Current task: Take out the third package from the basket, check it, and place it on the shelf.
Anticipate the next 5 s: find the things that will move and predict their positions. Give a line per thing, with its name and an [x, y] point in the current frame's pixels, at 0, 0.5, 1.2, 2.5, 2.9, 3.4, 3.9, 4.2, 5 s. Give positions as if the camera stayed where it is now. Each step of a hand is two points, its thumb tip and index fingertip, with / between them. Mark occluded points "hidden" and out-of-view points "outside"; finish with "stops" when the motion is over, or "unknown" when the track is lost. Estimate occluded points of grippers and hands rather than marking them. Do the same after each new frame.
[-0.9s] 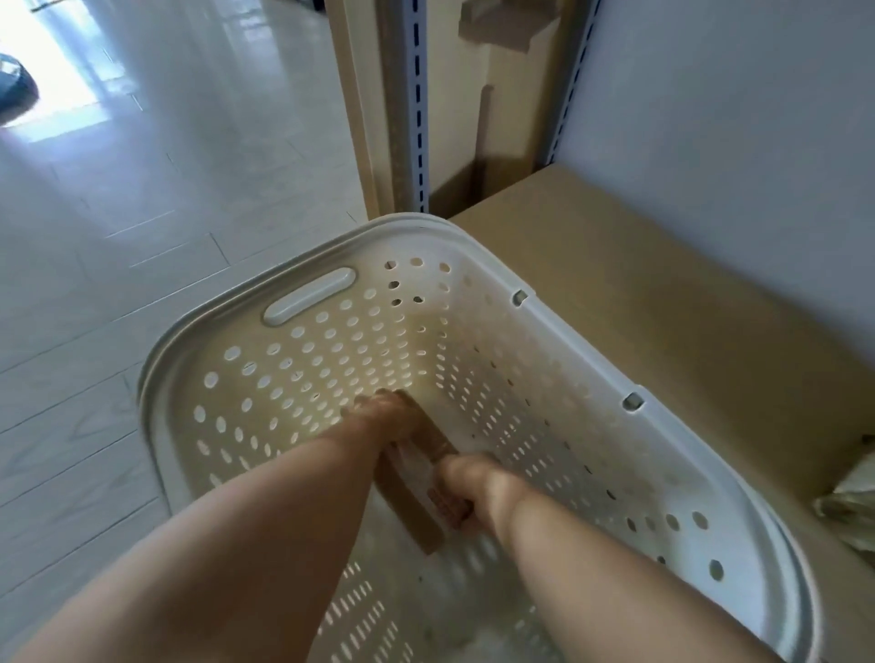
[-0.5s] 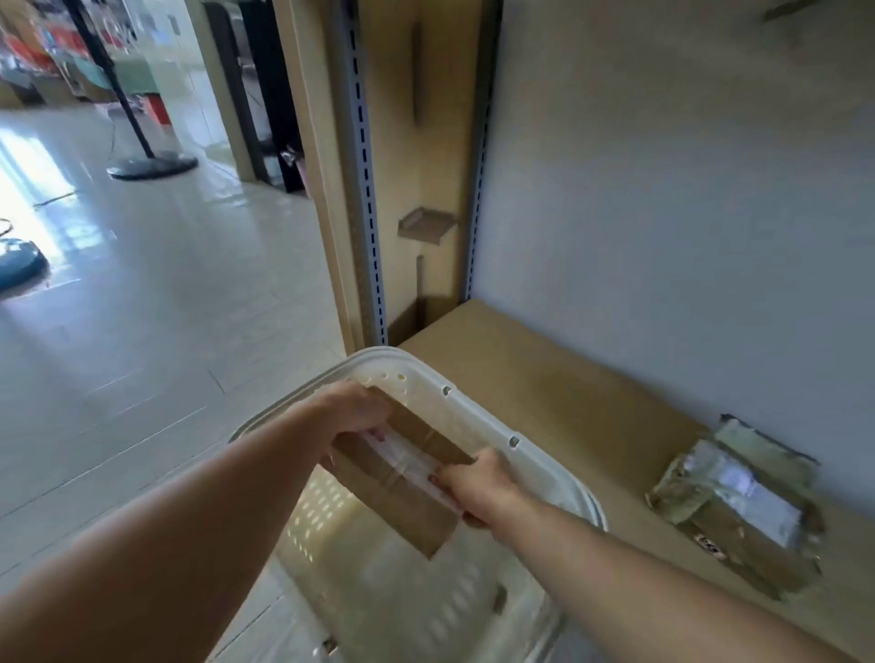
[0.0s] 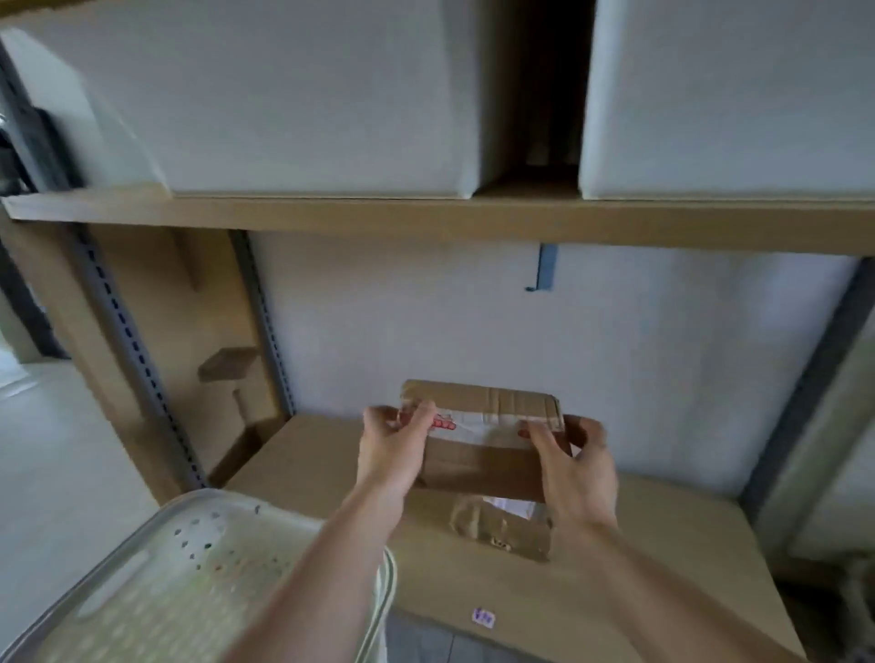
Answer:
taped brown cardboard package: [481, 440] [736, 461] [695, 427] [671, 403] [642, 390] [674, 437] [666, 397] [677, 395] [665, 379]
left hand: [429, 400]/[409, 417] [658, 430]/[648, 436] [647, 381]/[609, 360] [611, 389]/[591, 377] [563, 390]/[553, 355] [642, 440]/[579, 357] [587, 393]/[568, 387] [600, 396]/[574, 366] [584, 372]/[582, 369]
right hand: [535, 419]/[552, 417] [811, 449]/[823, 438] [781, 394]/[707, 393] [767, 387]/[759, 390] [721, 443]/[738, 376] [711, 429]/[703, 380] [787, 407]/[761, 379] [807, 407]/[776, 370] [762, 422]/[752, 375]

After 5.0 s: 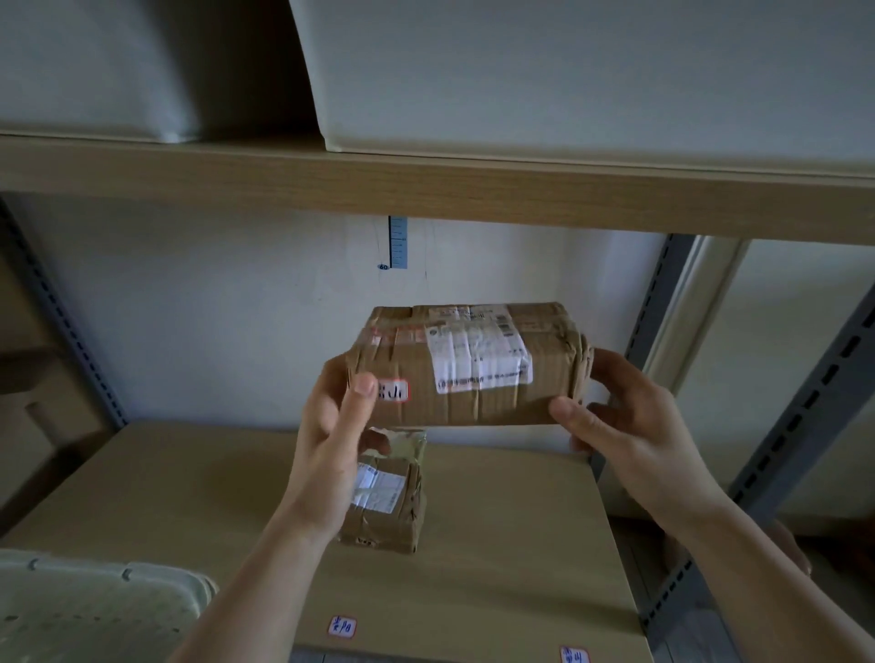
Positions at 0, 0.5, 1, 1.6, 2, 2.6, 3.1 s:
taped brown cardboard package: [469, 366] [480, 370] [477, 394] [547, 492] [556, 541] stops
left hand: [375, 368]/[390, 361] [415, 391]/[398, 354] [425, 406]/[405, 357] [486, 468]/[492, 456] [488, 545]/[509, 527] [495, 534]/[486, 517] [502, 538]/[489, 523]
right hand: [553, 406]/[556, 354] [596, 384]/[572, 368] [549, 415]/[569, 355] [606, 516]/[615, 495] [619, 566]/[633, 556] [604, 561]/[621, 550] [615, 568]/[631, 548]

